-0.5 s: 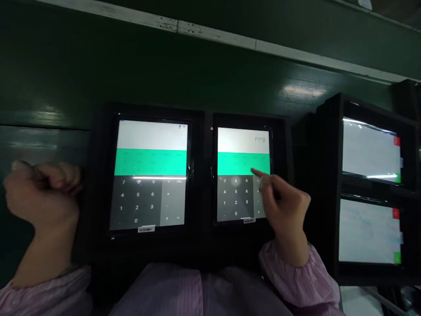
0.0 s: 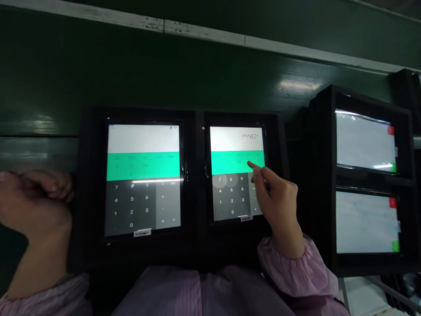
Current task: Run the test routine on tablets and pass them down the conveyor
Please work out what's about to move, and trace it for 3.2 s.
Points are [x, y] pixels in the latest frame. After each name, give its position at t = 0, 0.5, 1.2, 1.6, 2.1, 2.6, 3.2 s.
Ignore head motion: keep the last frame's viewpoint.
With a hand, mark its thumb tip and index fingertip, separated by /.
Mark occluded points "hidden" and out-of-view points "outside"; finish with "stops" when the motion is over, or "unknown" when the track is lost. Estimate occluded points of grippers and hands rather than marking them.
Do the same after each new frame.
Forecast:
right hand: [259, 169]/[249, 176] [253, 173]/[241, 182] [143, 173]/[147, 163] [148, 171]/[150, 167] [103, 198]/[115, 188] [156, 166]/[162, 193] [150, 169]/[153, 182]

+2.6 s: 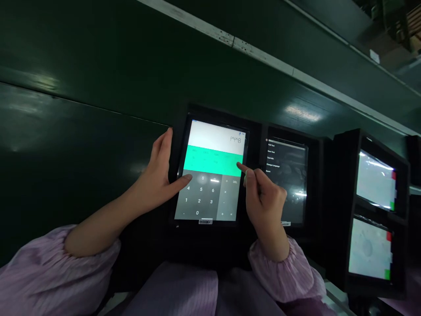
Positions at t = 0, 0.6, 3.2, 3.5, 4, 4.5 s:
left hand: [193, 176]/[168, 127] [181, 159]/[170, 129] [190, 146]/[171, 105] [186, 141]/[174, 103] [194, 137]/[172, 94] [187, 138]/[179, 94]
right hand: [248, 170]/[243, 193] [238, 171]/[229, 181] [307, 162]/[286, 179] [296, 158]/[277, 159] [308, 161]/[292, 177] [304, 164]/[290, 184]

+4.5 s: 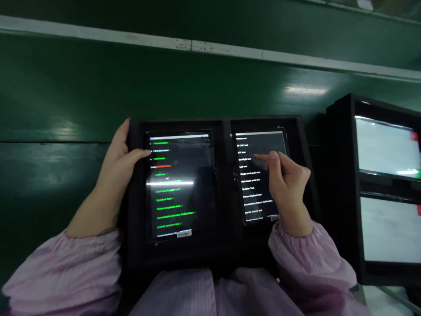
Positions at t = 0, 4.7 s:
right hand: [270, 150]/[264, 175] outside

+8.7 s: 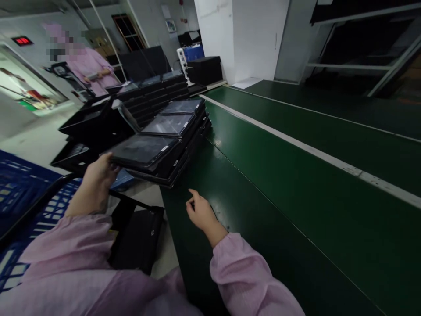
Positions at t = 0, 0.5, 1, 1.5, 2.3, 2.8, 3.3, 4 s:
thin plastic tray with three tablets: [164, 126] [175, 133] [173, 130] [171, 126] [220, 234] outside outside outside
left hand: [111, 145]/[115, 149] [140, 159]/[147, 165] unknown
right hand: [183, 203]/[183, 191] [199, 218]/[201, 210] [197, 223]/[199, 217] [200, 213]/[201, 213] [271, 253]/[276, 242] outside unknown

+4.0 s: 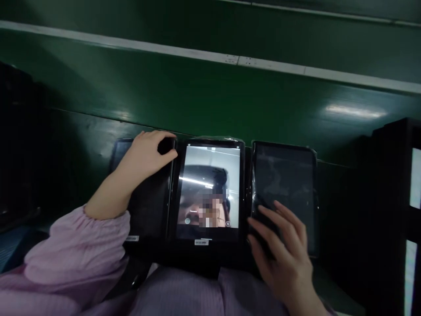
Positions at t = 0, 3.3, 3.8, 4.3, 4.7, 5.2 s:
right hand: [254, 230]/[246, 220] [225, 238]/[213, 234] [203, 245]/[198, 240] [208, 230]/[203, 224] [191, 239]/[188, 238] [207, 217]/[203, 211]

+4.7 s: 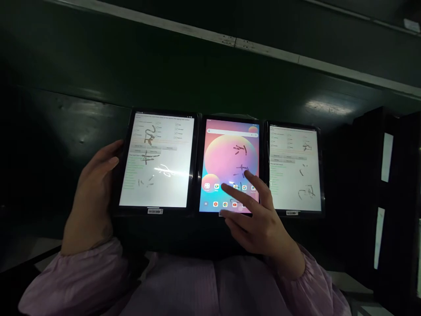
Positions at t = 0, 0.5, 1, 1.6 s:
right hand: [227, 211]/[222, 213] [239, 191]/[232, 186] [225, 192]/[220, 183] [240, 187]/[234, 178]

